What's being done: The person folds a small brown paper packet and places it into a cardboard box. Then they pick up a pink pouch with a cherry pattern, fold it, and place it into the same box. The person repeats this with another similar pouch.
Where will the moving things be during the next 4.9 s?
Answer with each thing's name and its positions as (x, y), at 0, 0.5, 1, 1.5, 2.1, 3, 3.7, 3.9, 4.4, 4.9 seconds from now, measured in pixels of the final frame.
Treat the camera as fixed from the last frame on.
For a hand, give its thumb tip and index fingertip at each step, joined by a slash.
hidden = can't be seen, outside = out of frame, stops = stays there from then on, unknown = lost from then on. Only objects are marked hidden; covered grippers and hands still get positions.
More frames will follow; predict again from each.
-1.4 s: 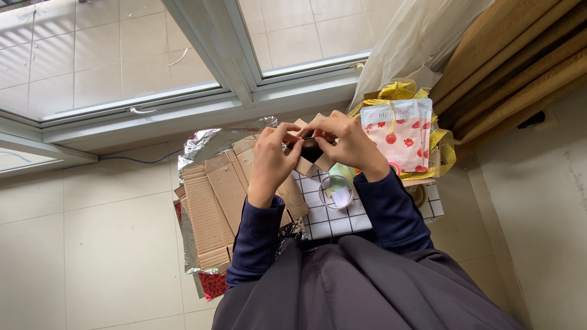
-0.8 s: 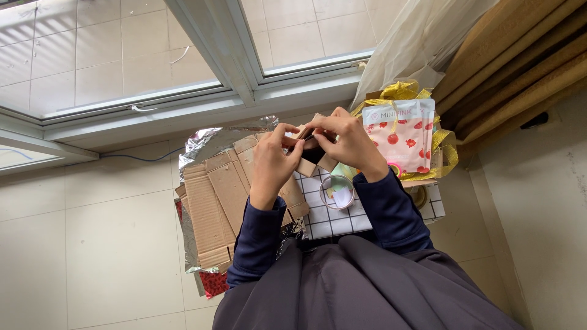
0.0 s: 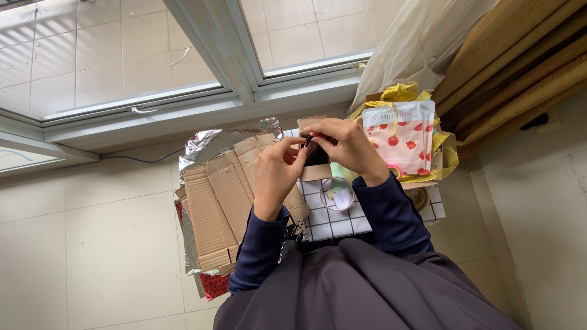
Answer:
left hand: (307, 151)/(307, 144) (305, 154)/(307, 149) (308, 156)/(306, 144) (311, 156)/(306, 155) (307, 154)/(303, 157) (303, 158)/(299, 150) (308, 154)/(305, 145) (308, 157)/(306, 144) (308, 159)/(303, 139) (308, 152)/(302, 135)
right hand: (309, 137)/(302, 131) (311, 140)/(303, 137) (309, 141)/(303, 139) (311, 143)/(306, 138) (309, 143)/(304, 140) (309, 145)/(306, 139) (320, 149)/(318, 142) (325, 154)/(324, 143) (322, 154)/(321, 142) (320, 152)/(319, 141)

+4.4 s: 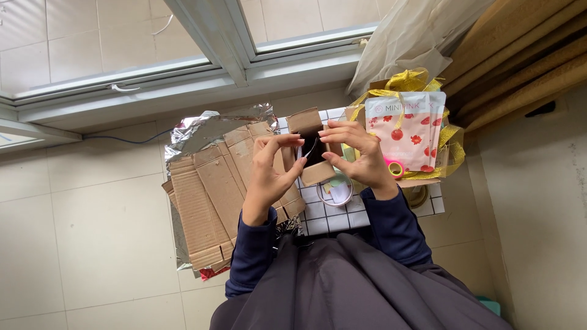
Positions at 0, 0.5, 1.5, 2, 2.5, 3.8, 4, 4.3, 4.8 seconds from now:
left hand: (305, 159)/(301, 138) (305, 152)/(299, 133) (302, 153)/(300, 133) (315, 159)/(311, 144) (372, 191)/(369, 165) (373, 195)/(367, 171) (359, 190)/(367, 168) (362, 186)/(362, 158) (363, 178)/(355, 157)
right hand: (321, 154)/(320, 141) (319, 152)/(318, 140) (322, 154)/(318, 146) (330, 153)/(323, 147) (361, 180)/(363, 164) (367, 191)/(371, 177) (364, 189)/(364, 175) (367, 187)/(363, 174) (368, 184)/(365, 172)

